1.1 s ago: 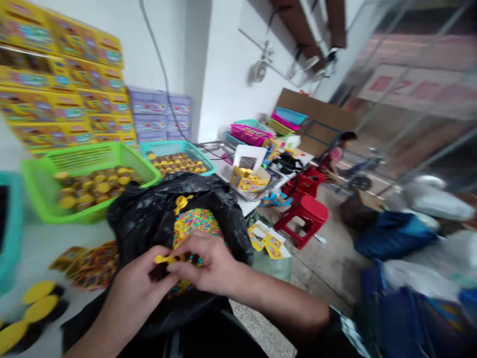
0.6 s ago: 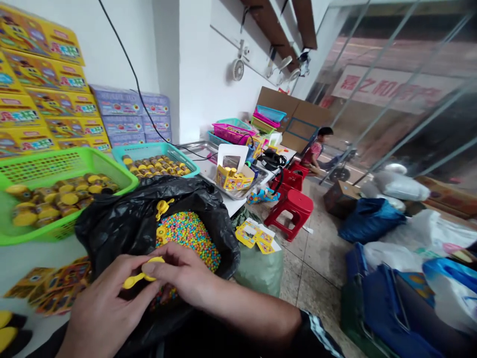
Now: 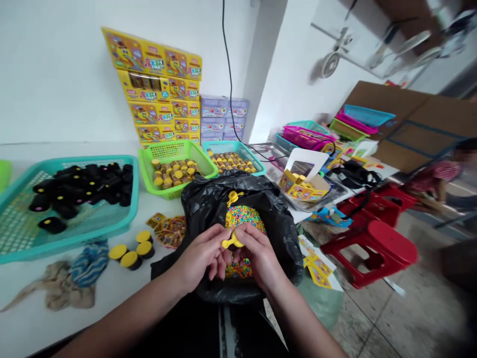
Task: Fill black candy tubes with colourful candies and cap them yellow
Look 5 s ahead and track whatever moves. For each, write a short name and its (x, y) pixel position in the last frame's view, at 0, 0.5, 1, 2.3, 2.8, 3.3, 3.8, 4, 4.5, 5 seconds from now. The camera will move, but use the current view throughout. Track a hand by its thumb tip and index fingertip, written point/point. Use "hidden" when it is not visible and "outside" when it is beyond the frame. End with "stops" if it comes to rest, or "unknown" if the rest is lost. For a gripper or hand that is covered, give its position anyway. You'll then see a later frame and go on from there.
black candy tube: (224, 251) hidden hidden hidden hidden hidden (222, 237) (224, 242) (214, 254) (153, 268)
yellow plastic cap: (235, 240) (237, 245) hidden (236, 236) (232, 243) (238, 245) (226, 227) (227, 232) (223, 250) (157, 262)
left hand: (232, 231)/(231, 243) (239, 231)/(235, 246) (240, 231)/(241, 239) (232, 224)/(231, 236) (233, 226)/(230, 239) (233, 228)/(234, 239) (221, 219)/(224, 236) (224, 223)/(226, 238) (232, 265)/(223, 250) (159, 269)/(156, 263)
right hand: (238, 230)/(235, 240) (241, 226)/(227, 232) (239, 229)/(233, 231) (237, 228)/(232, 227) (233, 230)/(229, 241) (235, 228)/(237, 227) (232, 241)/(228, 231) (229, 241)/(228, 235) (221, 250)/(223, 240) (173, 242)/(178, 240)

